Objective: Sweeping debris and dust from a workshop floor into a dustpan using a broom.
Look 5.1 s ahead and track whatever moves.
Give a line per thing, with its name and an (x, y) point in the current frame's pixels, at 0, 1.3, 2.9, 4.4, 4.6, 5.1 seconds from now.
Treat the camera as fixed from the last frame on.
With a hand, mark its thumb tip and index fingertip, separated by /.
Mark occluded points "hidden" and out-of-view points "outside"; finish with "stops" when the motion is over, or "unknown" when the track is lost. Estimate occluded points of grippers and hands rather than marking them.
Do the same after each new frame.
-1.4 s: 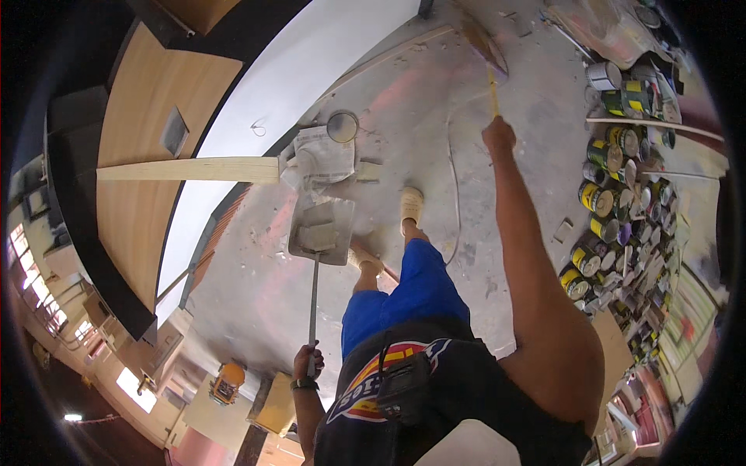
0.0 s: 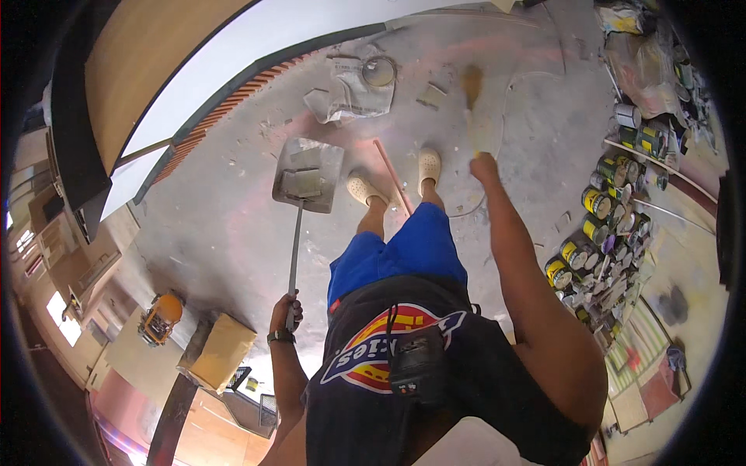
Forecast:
yellow-handled broom: (471, 114) (355, 72) (306, 146) (219, 200) (230, 178) (213, 183)
long-handled metal dustpan: (307, 177) (292, 208) (286, 217) (275, 237) (277, 244) (269, 234)
round paint can lid: (379, 71) (379, 71) (299, 138) (281, 135) stops
left hand: (293, 294)/(298, 291) (301, 296)/(306, 293) (284, 268)/(283, 274) (333, 300)/(337, 299) (333, 300)/(336, 298) (320, 289)/(323, 288)
right hand: (475, 160)/(479, 156) (366, 108)/(370, 104) (381, 170)/(377, 161) (243, 189)/(249, 183) (261, 164)/(268, 166) (248, 161)/(257, 157)

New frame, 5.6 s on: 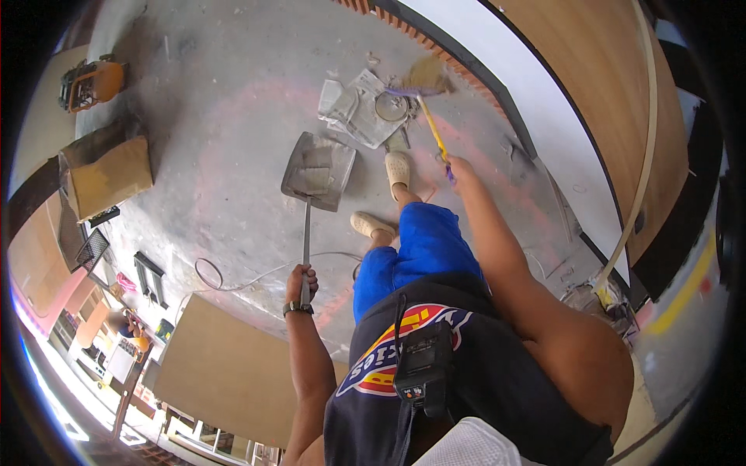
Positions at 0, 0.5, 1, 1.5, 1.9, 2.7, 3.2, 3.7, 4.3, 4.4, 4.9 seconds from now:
yellow-handled broom: (423, 107) (462, 141) (499, 161) (418, 131) (352, 138) (439, 181) (358, 169) (444, 122) (361, 158) (373, 136) (368, 107)
long-handled metal dustpan: (318, 171) (311, 172) (318, 154) (334, 133) (320, 135) (296, 147) (304, 142) (308, 146) (302, 142) (299, 144) (288, 144)
crumpled newspaper sheet: (360, 108) (360, 108) (360, 108) (348, 105) (340, 112) (317, 121) (321, 115) (324, 125) (321, 125) (320, 125) (314, 124)
round paint can lid: (392, 105) (392, 105) (392, 105) (376, 97) (358, 105) (323, 123) (327, 124) (330, 125) (325, 126) (325, 123) (317, 120)
left hand: (307, 264)/(307, 267) (283, 266)/(282, 273) (276, 208)/(274, 214) (304, 159)/(301, 160) (311, 162)/(307, 165) (259, 188)/(253, 192) (288, 170)/(285, 174) (265, 188)/(261, 195) (276, 176)/(272, 180) (269, 184)/(265, 190) (265, 174)/(263, 178)
right hand: (445, 154)/(440, 160) (510, 233)/(511, 234) (502, 222)/(503, 219) (409, 177)/(413, 174) (362, 198)/(365, 192) (432, 253)/(438, 248) (381, 245)/(388, 227) (443, 183)/(450, 167) (402, 241)/(403, 220) (414, 225)/(416, 203) (402, 152)/(399, 142)

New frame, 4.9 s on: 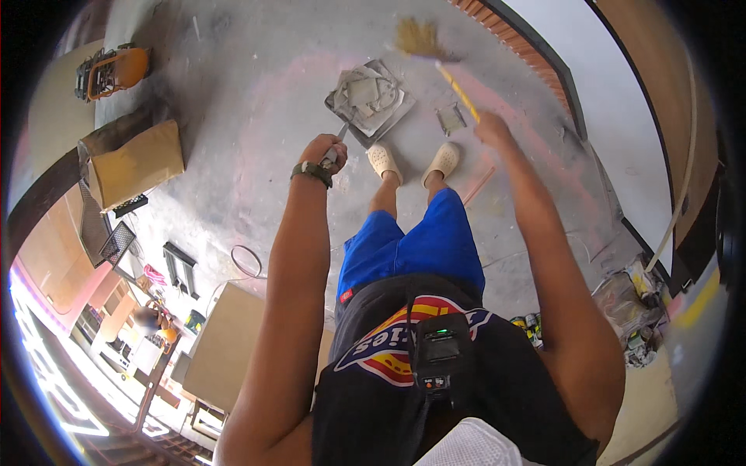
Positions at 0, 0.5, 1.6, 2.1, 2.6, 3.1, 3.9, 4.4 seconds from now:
yellow-handled broom: (446, 76) (494, 175) (505, 159) (462, 153) (452, 119) (366, 162) (273, 218) (108, 238)
long-handled metal dustpan: (367, 105) (371, 106) (377, 123) (360, 118) (366, 118) (347, 130) (237, 227) (91, 270)
crumpled newspaper sheet: (368, 99) (374, 101) (381, 118) (362, 115) (369, 116) (365, 123) (216, 232) hidden
round paint can lid: (379, 92) (386, 97) (393, 117) (375, 111) hidden hidden hidden hidden
left hand: (339, 137)/(337, 141) (321, 153)/(318, 157) (337, 147)/(334, 151) (332, 147)/(328, 151) (332, 146)/(329, 150) (314, 189)/(308, 193) (277, 272)/(276, 281) (141, 293)/(145, 299)
right hand: (482, 123)/(477, 114) (482, 260)/(491, 245) (489, 203)/(492, 196) (470, 244)/(480, 227) (457, 176)/(459, 165) (409, 222)/(406, 205) (337, 223)/(327, 208) (142, 227)/(133, 215)

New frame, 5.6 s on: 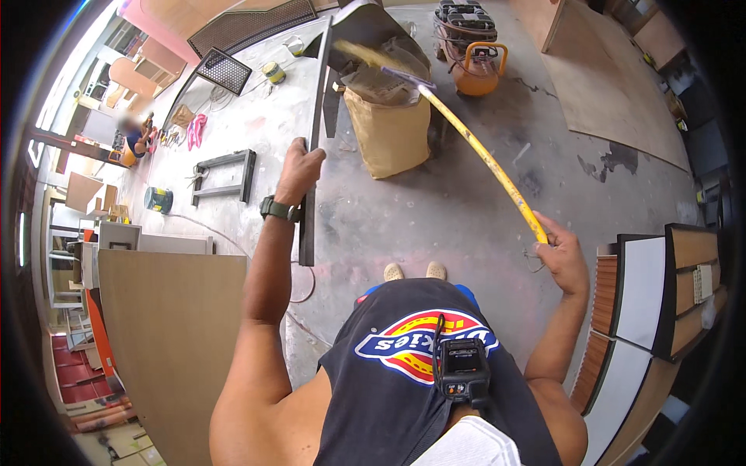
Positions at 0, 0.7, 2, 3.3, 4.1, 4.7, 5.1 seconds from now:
yellow-handled broom: (444, 110) (486, 73) (521, 151) (450, 427) (353, 436) (312, 418) outside
long-handled metal dustpan: (364, 41) (363, 47) (304, 43) (441, 324) outside outside outside
left hand: (322, 151)/(314, 153) (314, 168)/(307, 160) (260, 189)/(259, 199) (446, 309)/(443, 309) (499, 453)/(499, 454) outside outside
right hand: (540, 248)/(537, 219) (563, 242)/(563, 208) (495, 275)/(495, 274) (396, 429)/(395, 428) (349, 423)/(347, 420) (338, 418)/(339, 415) outside

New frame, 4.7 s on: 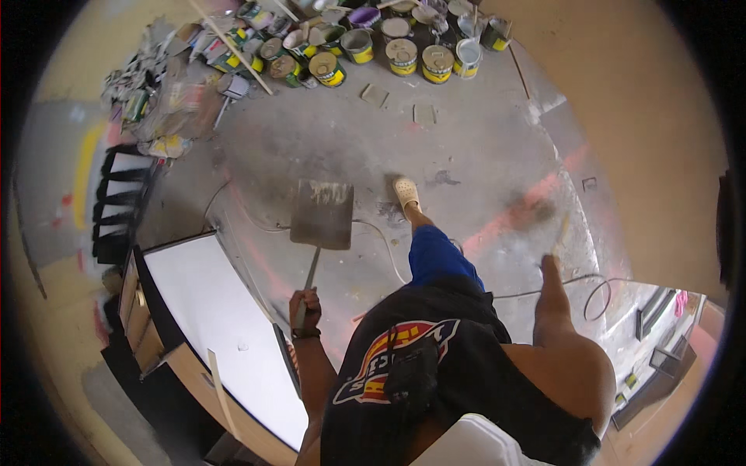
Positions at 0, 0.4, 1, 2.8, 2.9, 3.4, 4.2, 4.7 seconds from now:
yellow-handled broom: (561, 236) (437, 142) (410, 132) (196, 151) (196, 150) (168, 157) (183, 152) (200, 141)
long-handled metal dustpan: (323, 214) (301, 149) (274, 153) (176, 220) (172, 218) (150, 200) (142, 187) (152, 180)
left hand: (298, 293)/(306, 291) (274, 222)/(283, 222) (261, 207)/(261, 210) (162, 273)/(168, 270) (160, 269)/(166, 265) (140, 255)/(144, 250) (129, 228)/(131, 226) (137, 216)/(137, 218)
right hand: (535, 257)/(535, 260) (445, 168)/(448, 172) (457, 180)/(461, 175) (207, 146)/(210, 145) (209, 143)/(213, 142) (180, 158)/(180, 159) (195, 157)/(198, 161) (203, 165)/(204, 171)

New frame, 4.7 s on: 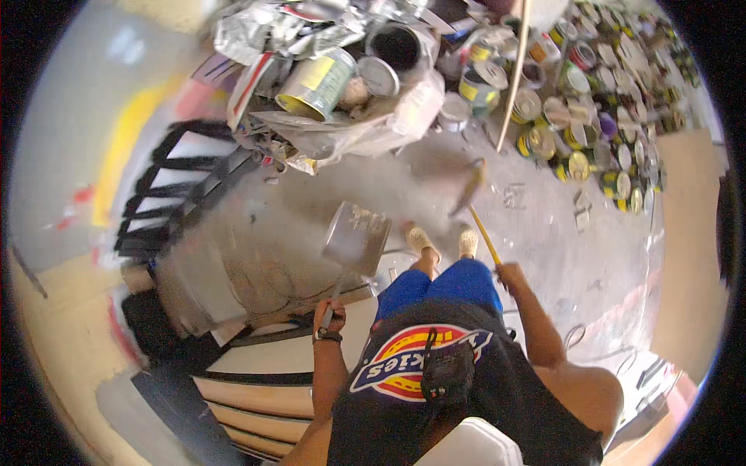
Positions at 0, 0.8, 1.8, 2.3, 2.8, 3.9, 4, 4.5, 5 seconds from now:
yellow-handled broom: (474, 216) (500, 217) (514, 189) (504, 216) (547, 245) (611, 242) (607, 237) (617, 245) (625, 265)
long-handled metal dustpan: (357, 239) (403, 216) (453, 210) (448, 197) (443, 219) (565, 222) (569, 221) (598, 220) (619, 221)
left hand: (327, 298)/(330, 302) (347, 275)/(349, 278) (384, 254)/(383, 256) (384, 241)/(380, 245) (385, 261)/(381, 267) (522, 240)/(520, 245) (533, 232)/(532, 237) (577, 221)/(575, 225) (601, 245)/(598, 247)
right hand: (496, 266)/(496, 274) (492, 276)/(494, 276) (513, 227)/(511, 231) (504, 283)/(504, 280) (549, 289)/(547, 281) (597, 269)/(595, 271) (593, 275)/(592, 273) (607, 274)/(605, 276) (621, 312)/(617, 309)

